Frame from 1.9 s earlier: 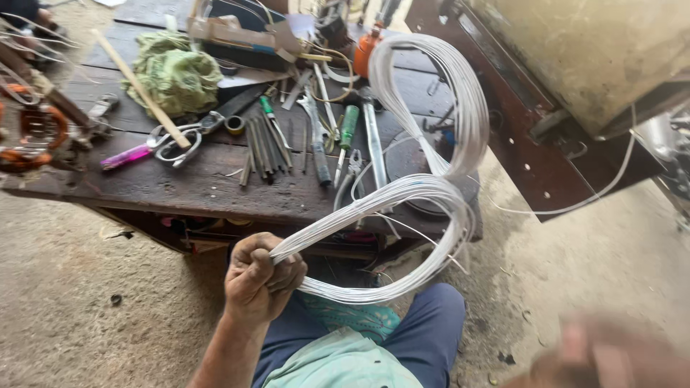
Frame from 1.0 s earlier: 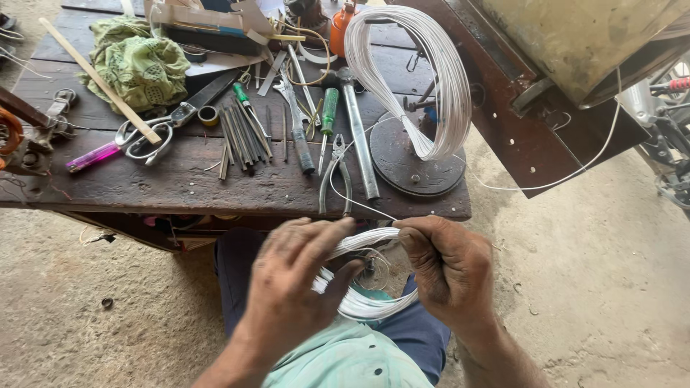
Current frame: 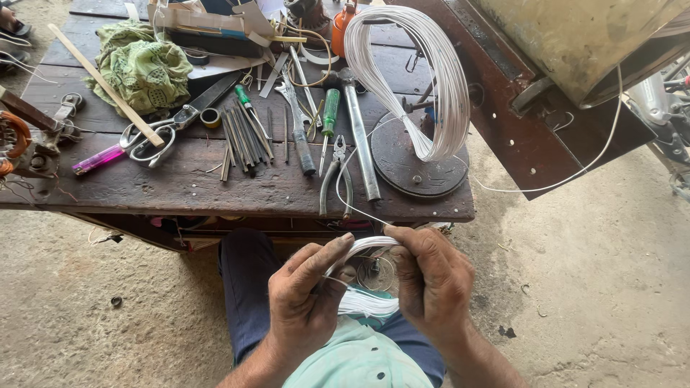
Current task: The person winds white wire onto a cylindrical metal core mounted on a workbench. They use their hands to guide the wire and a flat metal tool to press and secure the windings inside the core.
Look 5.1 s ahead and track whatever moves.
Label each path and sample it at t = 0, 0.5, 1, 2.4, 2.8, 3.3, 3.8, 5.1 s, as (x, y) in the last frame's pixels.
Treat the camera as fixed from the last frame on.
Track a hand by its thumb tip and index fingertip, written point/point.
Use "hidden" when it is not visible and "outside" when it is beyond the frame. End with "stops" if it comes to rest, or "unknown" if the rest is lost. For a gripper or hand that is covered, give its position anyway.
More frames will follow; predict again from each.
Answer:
white wire coil: (369, 276) (351, 303) (368, 299) (437, 242) (424, 257) (390, 286) (383, 288) (400, 270)
short white tie wire: (565, 121) (565, 121) (565, 121) (565, 121) (565, 121) (564, 137) (563, 151) hidden
left hand: (350, 270)/(347, 238) (392, 217)/(352, 225) (433, 306)/(431, 245) (395, 256)/(406, 215) (410, 269)/(420, 228) (377, 259)/(386, 265) (370, 263)/(376, 264) (375, 250)/(382, 250)
right hand: (392, 248)/(393, 228) (361, 271)/(361, 262) (385, 241)/(384, 233) (477, 254)/(486, 231) (440, 263)/(448, 235) (584, 192)/(583, 154) (548, 173)/(560, 140) (409, 313)/(422, 308)

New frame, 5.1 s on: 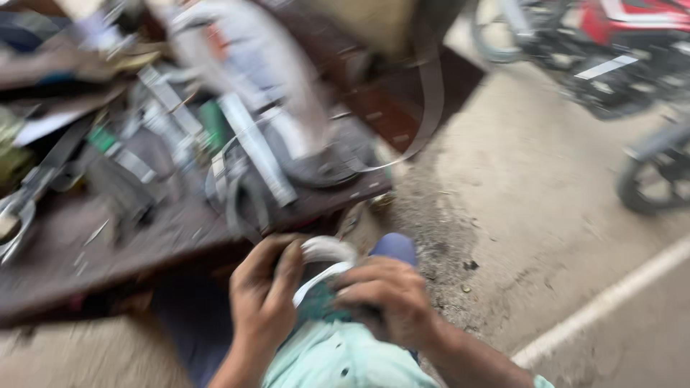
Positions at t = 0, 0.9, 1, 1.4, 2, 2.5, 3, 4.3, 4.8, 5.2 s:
white wire coil: (321, 267) (323, 281) (314, 283) (325, 292) (328, 283) (294, 286) (306, 298) (232, 297) (226, 302) (228, 278)
short white tie wire: hidden (310, 276) (310, 278) hidden hidden hidden hidden (123, 277) (129, 287) (143, 256)
left hand: (294, 255)/(303, 252) (303, 285)/(317, 266) (304, 289)/(316, 273) (313, 282)/(314, 269) (319, 286)/(308, 262) (293, 288)/(287, 277) (282, 274)/(279, 261) (202, 301)/(150, 258) (217, 323)/(136, 245) (284, 286)/(213, 268)
right hand: (338, 308)/(346, 300) (316, 299)/(326, 303) (320, 300)/(327, 299) (330, 274)/(340, 262) (339, 270)/(337, 253) (310, 290)/(307, 282) (345, 309)/(319, 292) (288, 326)/(293, 229) (288, 343)/(295, 232) (284, 309)/(301, 225)

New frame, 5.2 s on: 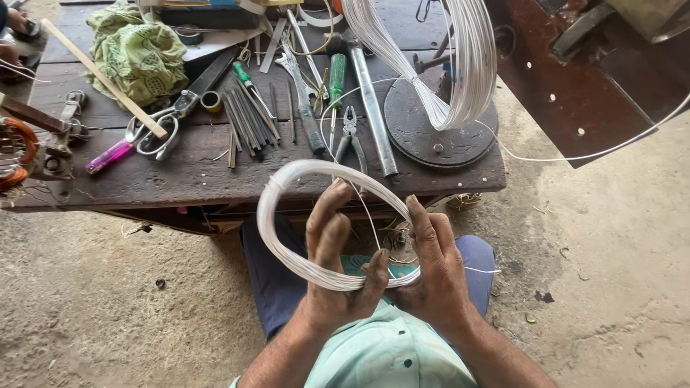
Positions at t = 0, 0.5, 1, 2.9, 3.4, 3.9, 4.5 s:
white wire coil: (336, 226) (343, 214) (336, 240) (408, 190) hidden hidden outside
dark brown metal swivel stand: (561, 81) (561, 81) (561, 81) (561, 81) (561, 81) (561, 81) (553, 62)
short white tie wire: (275, 183) (283, 153) (275, 193) hidden hidden hidden hidden
left hand: (387, 251)/(340, 213) (359, 234)/(322, 179) (327, 261)/(316, 207) (362, 167)/(391, 189) unknown
right hand: (372, 273)/(416, 196) (371, 278)/(426, 198) (366, 295)/(406, 207) (404, 165)/(398, 182) (420, 137)/(412, 152) unknown

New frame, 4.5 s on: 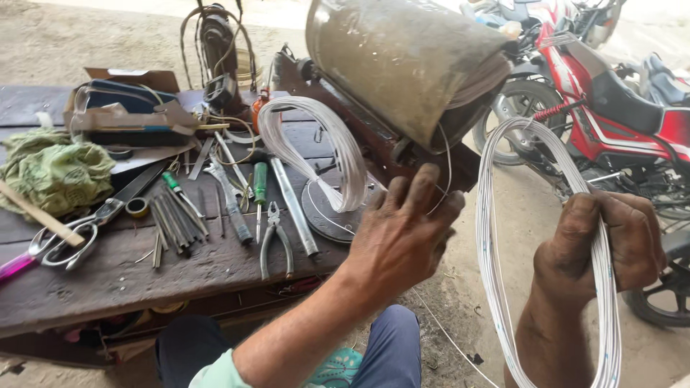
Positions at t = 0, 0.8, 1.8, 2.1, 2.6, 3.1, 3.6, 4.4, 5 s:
white wire coil: (544, 259) (423, 229) (421, 236) (411, 224) (404, 232) (408, 221) (418, 216) (411, 214) (411, 200)
cylindrical metal motor core: (404, 70) (404, 70) (404, 70) (404, 70) (404, 70) (404, 70) (409, 55) (414, 54) (407, 60)
dark brown metal swivel stand: (394, 167) (393, 184) (415, 185) stops
short white tie wire: hidden (443, 340) (426, 346) (421, 330) (402, 342) (410, 322) (433, 306) (414, 306) (422, 266)
left hand: (447, 238)/(456, 201) (384, 203)/(362, 165) (373, 164)/(364, 144) (356, 150)/(361, 134) (362, 152)/(364, 132) (359, 142)/(364, 127) (358, 153)/(357, 137) (351, 172)/(349, 155) (366, 168)/(354, 153)
right hand: (585, 203)/(579, 214) (446, 145)/(447, 159) (441, 147)/(445, 138) (442, 140)/(441, 133) (435, 141)/(436, 125) (439, 123)/(445, 120) (444, 130)/(465, 110) (425, 146)/(436, 131) (437, 123)/(435, 106)

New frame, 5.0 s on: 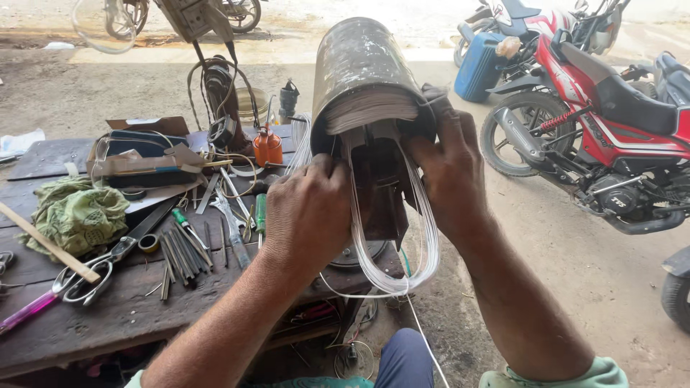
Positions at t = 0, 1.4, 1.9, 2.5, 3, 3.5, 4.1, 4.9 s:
white wire coil: (392, 221) (385, 202) (379, 186) (378, 163) (366, 157) (349, 145) stops
dark brown metal swivel stand: (379, 213) (379, 213) (379, 213) (379, 213) (379, 213) (379, 213) (379, 213) (347, 208)
short white tie wire: (406, 286) (383, 235) (393, 233) hidden hidden hidden hidden hidden
left hand: (347, 194)/(334, 181) (334, 182)/(328, 184) (328, 214)/(350, 185) (347, 198)/(359, 186) (338, 179)/(347, 164) (307, 211)/(309, 198) (265, 214)/(260, 195) (379, 262)/(384, 231)
right hand: (409, 147)/(405, 132) (395, 155)/(402, 141) (414, 212)/(408, 204) (402, 208)/(394, 184) (398, 169)/(390, 156) (378, 221)/(415, 199) (509, 130)/(512, 139) (389, 183)/(415, 158)

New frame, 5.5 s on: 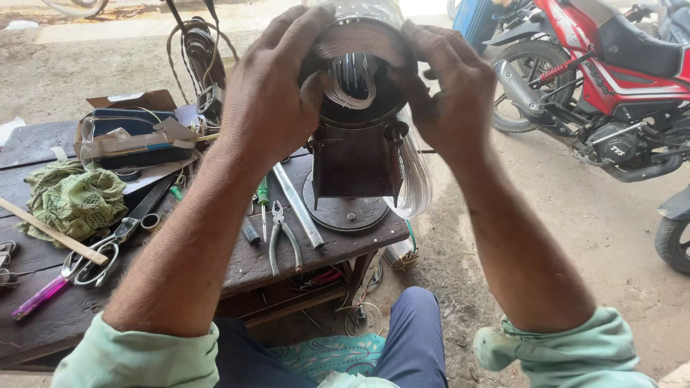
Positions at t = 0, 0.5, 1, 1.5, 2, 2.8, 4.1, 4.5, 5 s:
white wire coil: (350, 86) (354, 94) (351, 118) (348, 115) (344, 111) (340, 100) (348, 103) (358, 103) (367, 108)
cylindrical metal motor core: (358, 52) (355, 27) stops
left hand: (327, 81)/(322, 15) (327, 114)/(341, 89) (336, 134)/(337, 117) (343, 134)/(346, 113) (353, 143)/(348, 121) (348, 103)/(340, 102) (327, 107)/(355, 78) (336, 106)/(338, 110) (329, 115)/(321, 118)
right hand: (382, 62)/(403, 25) (350, 128)/(354, 92) (361, 138)/(357, 114) (373, 132)/(364, 113) (380, 141)/(375, 109) (377, 113)/(364, 91) (370, 121)/(364, 91) (369, 117)/(362, 89) (368, 115)/(354, 93)

